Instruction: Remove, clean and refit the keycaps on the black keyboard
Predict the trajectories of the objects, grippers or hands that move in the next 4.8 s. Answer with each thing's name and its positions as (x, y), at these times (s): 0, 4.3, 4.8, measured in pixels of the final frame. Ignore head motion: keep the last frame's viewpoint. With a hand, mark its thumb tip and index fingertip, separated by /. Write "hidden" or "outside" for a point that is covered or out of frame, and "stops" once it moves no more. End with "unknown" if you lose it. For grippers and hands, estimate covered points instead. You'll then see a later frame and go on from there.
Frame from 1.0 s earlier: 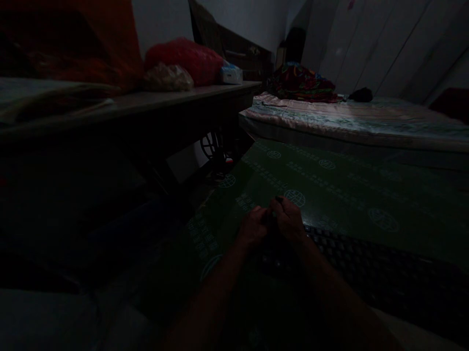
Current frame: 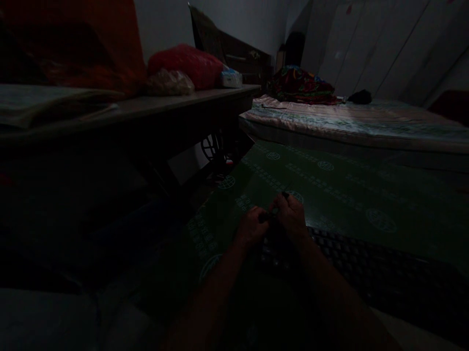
left hand: (270, 223)/(269, 221) (273, 206)/(270, 204) (272, 206)/(270, 209)
right hand: (277, 193)/(273, 206) (440, 259)/(435, 263) (276, 212)/(269, 209)

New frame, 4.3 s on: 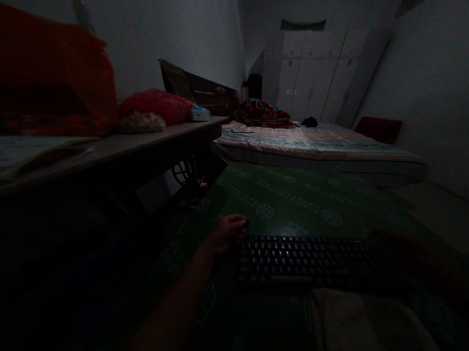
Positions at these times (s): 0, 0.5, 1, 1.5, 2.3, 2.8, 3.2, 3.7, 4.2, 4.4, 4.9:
left hand: (248, 222)/(245, 221) (246, 222)/(245, 226) (244, 226)/(243, 231) (243, 231)/(243, 235) (240, 221)/(241, 228) (246, 234)/(248, 237) (247, 236)/(248, 239) stops
right hand: (367, 240)/(365, 243) (251, 227)/(244, 225) (246, 236)/(243, 236) (249, 240)/(244, 242) (247, 229)/(244, 230) (257, 197)/(254, 197) stops

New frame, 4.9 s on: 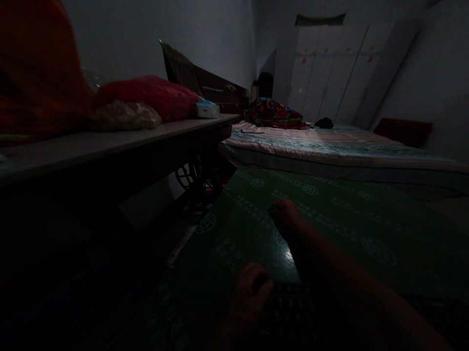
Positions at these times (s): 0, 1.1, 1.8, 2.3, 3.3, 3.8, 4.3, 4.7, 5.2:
black and metal keycap puller: hidden outside outside outside hidden hidden hidden (354, 304) (311, 301)
left hand: (269, 282)/(270, 285) (275, 277)/(269, 263) (287, 279)/(277, 251) (288, 273)/(282, 252) (279, 265)/(281, 257) (277, 264)/(280, 261) (279, 269)/(282, 265) (287, 283)/(284, 267) (282, 286)/(280, 286)
right hand: (273, 211)/(272, 207) (357, 335)/(342, 276) (348, 311)/(348, 284) (352, 307)/(352, 285) unknown

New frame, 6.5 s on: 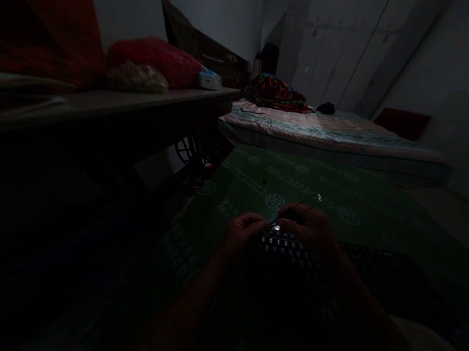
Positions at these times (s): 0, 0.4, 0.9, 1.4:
black and metal keycap puller: (290, 214) (285, 214) (279, 216) (279, 217)

